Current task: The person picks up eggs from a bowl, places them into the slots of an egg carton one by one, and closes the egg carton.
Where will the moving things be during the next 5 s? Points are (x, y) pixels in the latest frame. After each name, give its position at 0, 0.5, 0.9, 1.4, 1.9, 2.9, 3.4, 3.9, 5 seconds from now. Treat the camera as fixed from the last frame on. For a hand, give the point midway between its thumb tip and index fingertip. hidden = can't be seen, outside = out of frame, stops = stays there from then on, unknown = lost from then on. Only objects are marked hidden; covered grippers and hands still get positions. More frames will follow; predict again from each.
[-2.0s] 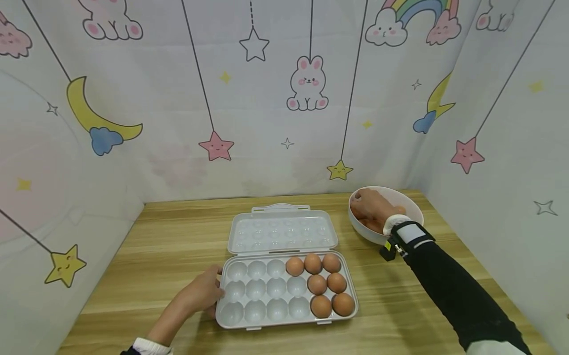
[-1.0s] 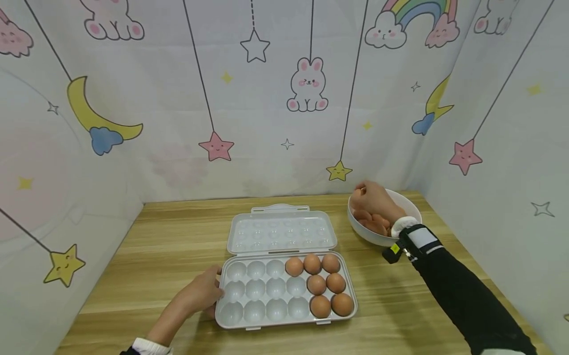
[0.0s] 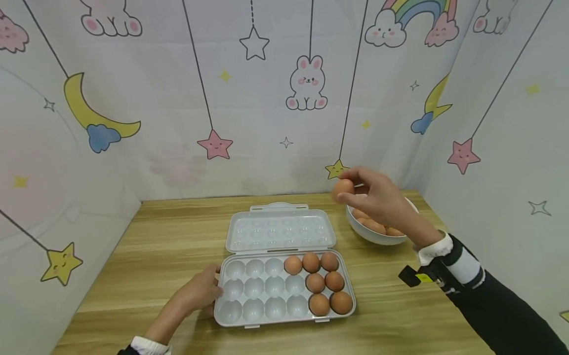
brown egg: (343, 190) (321, 221) (308, 245) (299, 271) (296, 283) stops
right hand: (333, 189) (313, 220) (303, 247) (290, 272) (288, 281) (287, 280) (298, 255) (323, 226) (362, 199)

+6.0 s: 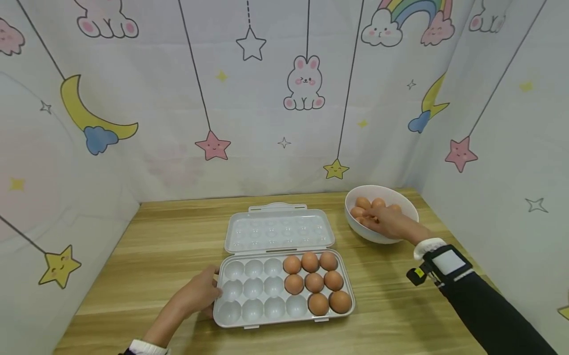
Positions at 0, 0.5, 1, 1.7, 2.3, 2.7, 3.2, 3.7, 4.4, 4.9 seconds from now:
brown egg: hidden (371, 222) (371, 217) (370, 204) (364, 207) (353, 219) (336, 241) (315, 271) (301, 296) (297, 306)

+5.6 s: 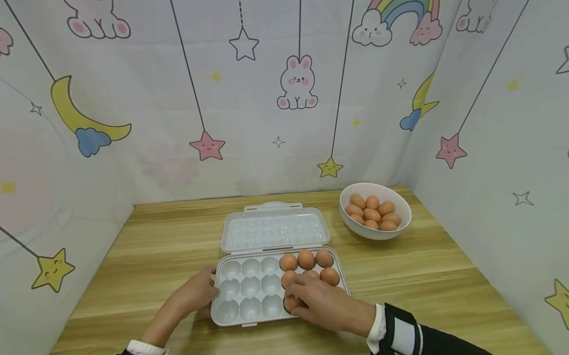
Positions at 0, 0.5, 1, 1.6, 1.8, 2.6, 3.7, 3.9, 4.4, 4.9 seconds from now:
right hand: (285, 306) (289, 291) (306, 258) (344, 214) (353, 202) (369, 202) (373, 224) (375, 223) stops

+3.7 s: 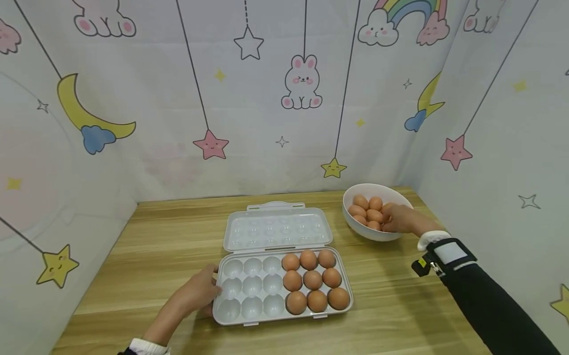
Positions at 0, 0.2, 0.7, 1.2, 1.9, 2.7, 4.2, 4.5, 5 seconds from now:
brown egg: (389, 226) (389, 226) (390, 226) (392, 222) (386, 198) (346, 203) (275, 257) (271, 262) (270, 265)
right hand: (377, 225) (379, 225) (382, 224) (381, 221) (374, 200) (333, 211) (268, 259) (265, 262) (265, 267)

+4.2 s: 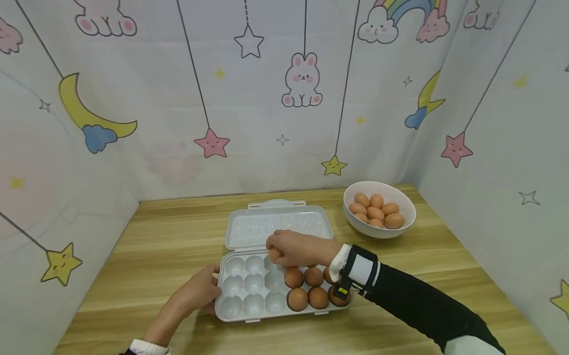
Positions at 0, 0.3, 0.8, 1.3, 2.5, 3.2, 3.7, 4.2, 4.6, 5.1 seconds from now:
right hand: (270, 256) (266, 259) (267, 264) (264, 258) (310, 219) (345, 190) (350, 189) unknown

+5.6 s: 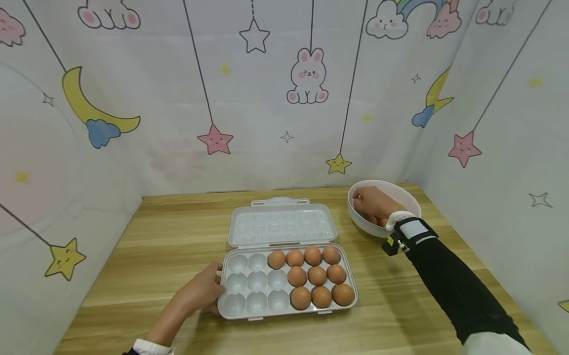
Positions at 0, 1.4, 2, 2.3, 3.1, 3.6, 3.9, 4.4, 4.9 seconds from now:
brown egg: (360, 204) (365, 180) (325, 215) (301, 242) (280, 274) (277, 279) stops
right hand: (350, 206) (352, 179) (315, 216) (293, 243) (271, 273) (272, 276) (272, 277) (272, 274) (286, 252)

